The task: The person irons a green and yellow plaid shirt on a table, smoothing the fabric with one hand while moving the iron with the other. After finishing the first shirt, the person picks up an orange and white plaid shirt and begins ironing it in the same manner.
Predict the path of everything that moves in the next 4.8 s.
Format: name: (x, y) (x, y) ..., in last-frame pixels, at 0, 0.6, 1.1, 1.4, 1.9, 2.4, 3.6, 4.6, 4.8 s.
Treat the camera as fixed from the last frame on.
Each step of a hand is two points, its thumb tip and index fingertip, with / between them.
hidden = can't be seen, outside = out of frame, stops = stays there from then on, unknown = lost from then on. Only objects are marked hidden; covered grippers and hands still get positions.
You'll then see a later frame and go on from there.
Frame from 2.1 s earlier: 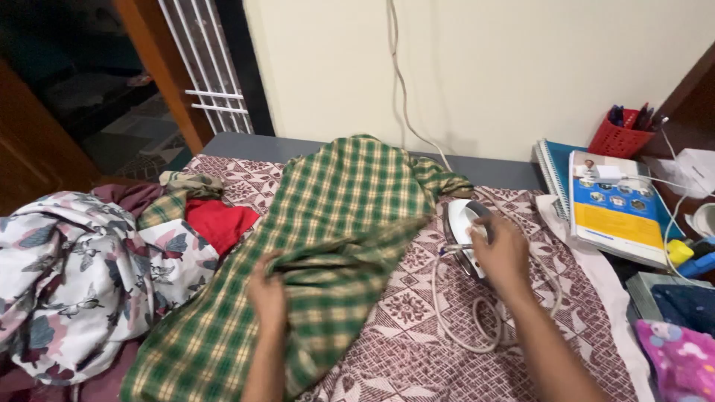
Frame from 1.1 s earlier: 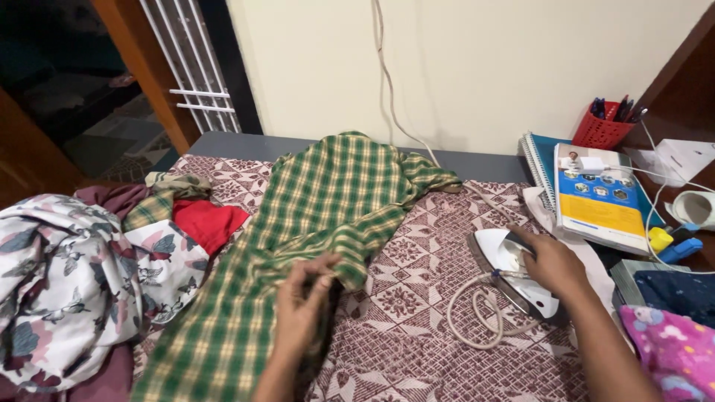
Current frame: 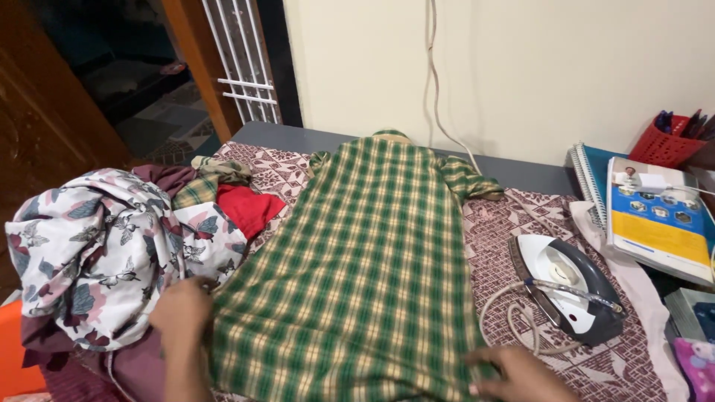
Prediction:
green and yellow plaid shirt: (363, 274) (363, 258) stops
white and grey electric iron: (566, 288) (561, 289) (448, 235) (377, 339) (401, 241) (445, 199) (455, 204) (449, 276) (446, 316)
left hand: (202, 292)/(207, 283) (477, 380)/(486, 353) (300, 250)/(293, 240) (293, 255)/(293, 243) (297, 253)/(295, 240) (299, 253)/(297, 240) (300, 255)/(297, 242) (309, 243)/(294, 224) (290, 243)/(279, 226)
right hand: (472, 383)/(460, 354) (547, 256)/(565, 245) (453, 237)/(450, 219) (362, 328)/(359, 307) (392, 225)/(390, 209) (429, 182)/(435, 161) outside (458, 255)/(455, 243) (447, 293)/(458, 282)

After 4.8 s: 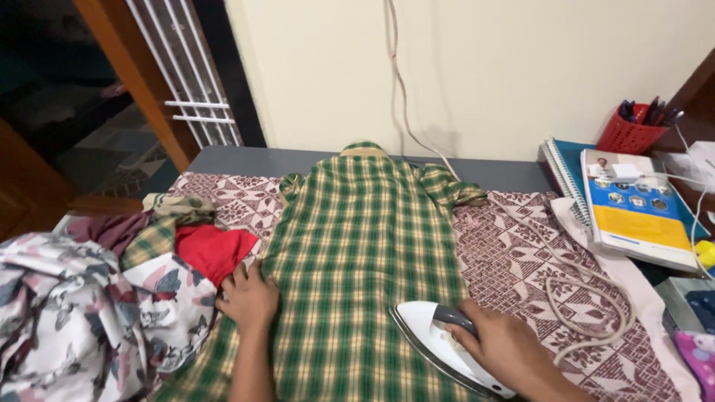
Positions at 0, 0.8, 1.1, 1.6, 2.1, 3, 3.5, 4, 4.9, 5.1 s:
green and yellow plaid shirt: (352, 279) (352, 279) (352, 279) (341, 295) (338, 290) (343, 288) (347, 283) stops
white and grey electric iron: (452, 346) (383, 197) (382, 265) (382, 291) (350, 249) (293, 238) (288, 255) (274, 338) (333, 356) (365, 301)
left hand: (271, 280)/(256, 263) (271, 280)/(260, 261) (267, 278)/(260, 262) (234, 307)/(231, 295) (219, 302)/(223, 294) (225, 299)/(221, 295) (209, 284)/(209, 286) (142, 298)/(158, 286) (201, 280)/(200, 272) (271, 275)/(268, 256)
right hand: (452, 323)/(461, 308) (375, 180)/(385, 165) (378, 251)/(381, 235) (376, 271)/(389, 258) (341, 236)/(348, 219) (285, 222)/(299, 208) (276, 243)/(281, 219) (266, 323)/(278, 302) (341, 346)/(336, 318) (375, 288)/(372, 266)

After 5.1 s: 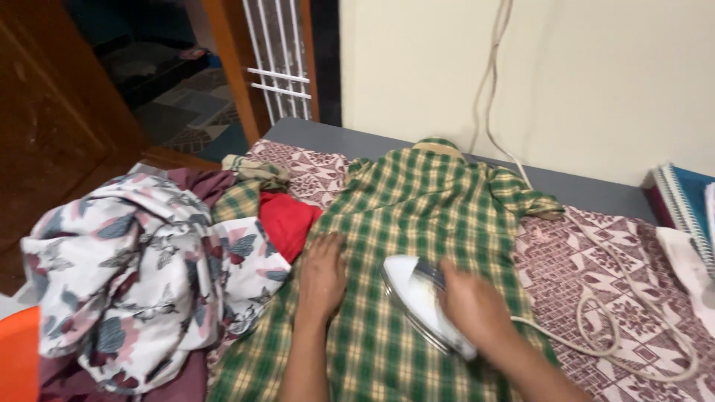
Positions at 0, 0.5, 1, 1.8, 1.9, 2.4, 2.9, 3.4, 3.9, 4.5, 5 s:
white and grey electric iron: (430, 304) (472, 254) (512, 349) (491, 217) (490, 238) (581, 334) (601, 293) (624, 296) (623, 311) (449, 302) (479, 251)
left hand: (340, 256)/(339, 236) (362, 266)/(351, 240) (380, 276)/(373, 251) (389, 280)/(383, 252) (388, 279)/(383, 249) (385, 287)/(380, 256) (556, 296)/(543, 262) (581, 306)/(569, 272) (361, 282)/(365, 261) (338, 279)/(342, 268) (339, 277)/(342, 269)
right hand: (447, 293)/(446, 269) (480, 240)/(475, 215) (546, 340)/(550, 320) (495, 198)/(510, 185) (493, 216)/(509, 205) (597, 314)/(621, 302) (620, 277)/(643, 269) (646, 276)/(669, 270) (642, 294)/(666, 278) (472, 288)/(466, 264) (491, 239)/(492, 219)

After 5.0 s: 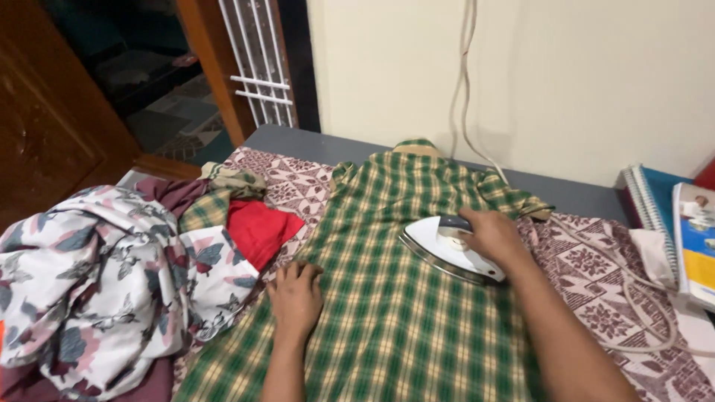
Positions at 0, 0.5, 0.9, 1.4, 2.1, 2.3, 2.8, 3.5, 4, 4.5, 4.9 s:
green and yellow plaid shirt: (391, 279) (391, 279) (391, 279) (391, 279) (391, 279) (391, 279) (391, 279) (403, 286) (449, 269) (439, 293) (439, 293)
white and grey electric iron: (452, 248) (417, 358) (493, 257) (504, 324) (515, 288) (515, 288) (534, 298) (648, 328) stops
left hand: (315, 280)/(318, 271) (317, 279)/(320, 269) (318, 275)/(320, 268) (316, 279)/(318, 268) (316, 281)/(320, 270) (316, 279)/(319, 271) (313, 278)/(317, 271) (324, 240)/(301, 229) (362, 141)/(349, 123) (391, 273)/(385, 248) (288, 308)/(257, 281)
right hand: (460, 237)/(461, 217) (450, 349)/(439, 330) (515, 240)/(517, 227) (519, 312)/(539, 299) (619, 295)/(630, 273) (601, 287)/(601, 274) (544, 281)/(540, 251) (495, 298)/(515, 287) (554, 185)/(583, 166) (462, 314)/(472, 286) (461, 336)/(469, 301)

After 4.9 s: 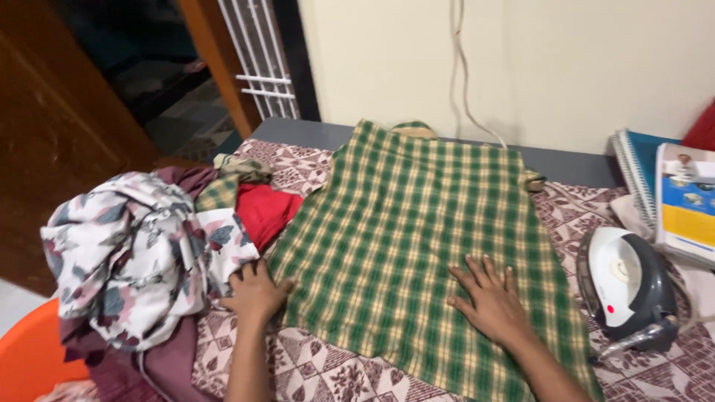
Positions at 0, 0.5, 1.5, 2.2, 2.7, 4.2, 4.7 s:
green and yellow plaid shirt: (425, 257) (413, 262) (406, 247) stops
white and grey electric iron: (626, 285) (626, 285) (626, 285) (626, 285) (626, 285) (479, 282) (503, 198)
left hand: (288, 282)/(259, 259) (256, 300)/(234, 293) (407, 224)/(403, 204) (350, 267)/(338, 239) (322, 291)/(307, 270) (357, 235)/(348, 218) (359, 233)/(352, 217)
right hand: (448, 298)/(455, 268) (437, 322)/(436, 279) (426, 228)/(433, 208) (444, 309)/(445, 271) (550, 320)/(550, 302) (467, 267)/(488, 262) (491, 182)/(506, 172)

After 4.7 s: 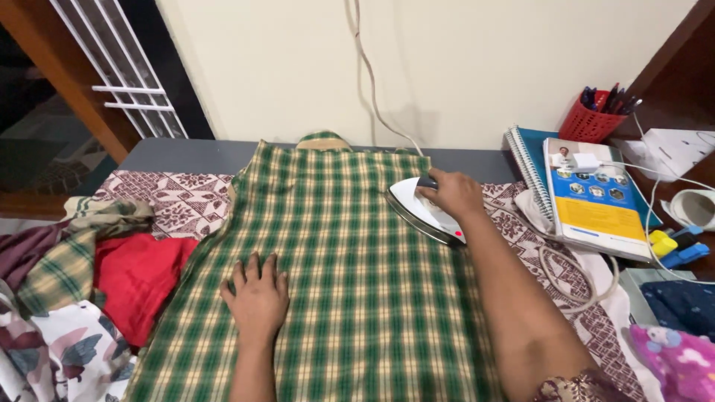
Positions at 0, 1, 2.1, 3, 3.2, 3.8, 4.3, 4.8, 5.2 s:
green and yellow plaid shirt: (335, 279) (335, 279) (335, 279) (314, 291) (310, 291) (320, 287) (327, 320) stops
white and grey electric iron: (430, 210) (462, 373) (251, 229) (458, 238) (428, 252) (229, 283) outside (316, 326) (419, 296)
left hand: (281, 274)/(270, 255) (270, 294)/(257, 269) (241, 294)/(234, 280) (163, 294)/(173, 284) (166, 293)/(174, 284) (179, 287)/(174, 279) (96, 383)/(111, 363) (173, 366)/(177, 346) (228, 346)/(202, 320)
right hand: (417, 192)/(430, 178) (443, 348)/(471, 330) (233, 218)/(249, 200) (440, 209)/(465, 194) (412, 229)/(430, 215) (207, 270)/(227, 244) outside/(172, 369) (295, 309)/(306, 277) (405, 277)/(415, 247)

